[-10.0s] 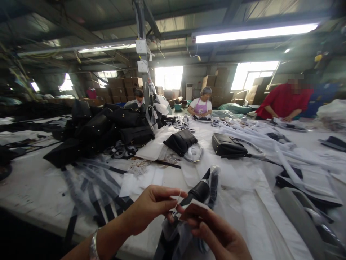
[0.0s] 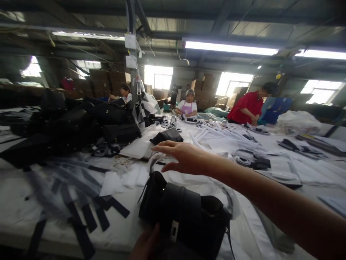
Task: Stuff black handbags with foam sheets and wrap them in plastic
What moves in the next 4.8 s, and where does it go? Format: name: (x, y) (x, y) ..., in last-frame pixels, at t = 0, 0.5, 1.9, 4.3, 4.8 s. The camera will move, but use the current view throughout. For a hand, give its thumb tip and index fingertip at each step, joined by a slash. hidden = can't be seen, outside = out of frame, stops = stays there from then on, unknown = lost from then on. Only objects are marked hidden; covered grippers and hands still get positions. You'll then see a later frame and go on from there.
black handbag with gold clasp: (184, 217) (187, 215) (192, 222) (206, 219) (192, 222)
left hand: (160, 224)/(166, 228) (176, 229)/(184, 198) (209, 215)/(218, 213) unknown
right hand: (163, 171)/(152, 151) (215, 202)/(213, 182) (238, 213)/(225, 206) (248, 213)/(237, 210) (243, 214)/(233, 209)

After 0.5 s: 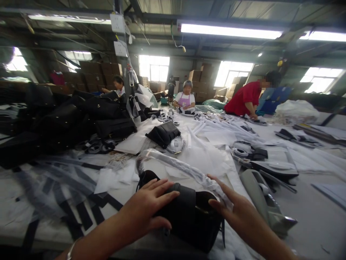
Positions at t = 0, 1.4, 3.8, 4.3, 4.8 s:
black handbag with gold clasp: (181, 211) (187, 217) (201, 216) (187, 218) (186, 219)
left hand: (170, 226)/(179, 194) (205, 209)/(214, 207) unknown
right hand: (210, 197)/(209, 176) (234, 207)/(221, 200) (245, 207)/(233, 205) (239, 208)/(229, 203) (236, 207)/(229, 201)

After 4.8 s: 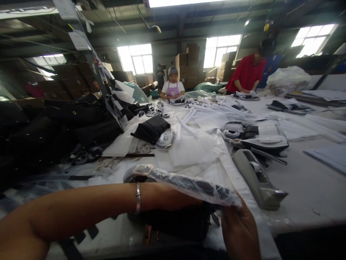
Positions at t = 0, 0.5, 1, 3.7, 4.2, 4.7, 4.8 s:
black handbag with gold clasp: (170, 218) (168, 212) (166, 206) hidden hidden (158, 192) (158, 192)
small clear plastic sleeve: hidden hidden hidden (126, 177) (111, 198) outside outside
right hand: (221, 196)/(216, 189) (211, 198)/(207, 185) (189, 202)/(197, 186) unknown

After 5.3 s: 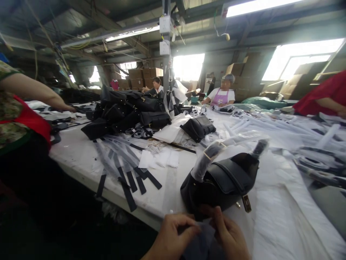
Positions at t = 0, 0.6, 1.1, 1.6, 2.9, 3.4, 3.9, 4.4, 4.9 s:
small clear plastic sleeve: (199, 240) (178, 254) outside outside (185, 214) (184, 214) (180, 210) (181, 210) (185, 204)
left hand: (200, 224)/(201, 229) (179, 242)/(181, 245) (170, 259)/outside (175, 258)/outside (187, 196)/(189, 199) (182, 203)/(185, 205) (179, 200)/(183, 205) (182, 201)/(183, 203) (181, 215)/(189, 210)
right hand: (211, 209)/(201, 208) (189, 217)/(187, 227) (186, 216)/(181, 213) (184, 219)/(178, 218) (186, 206)/(186, 211) (187, 202)/(190, 220) (185, 202)/(187, 215) (185, 198)/(189, 217) (190, 197)/(187, 219)

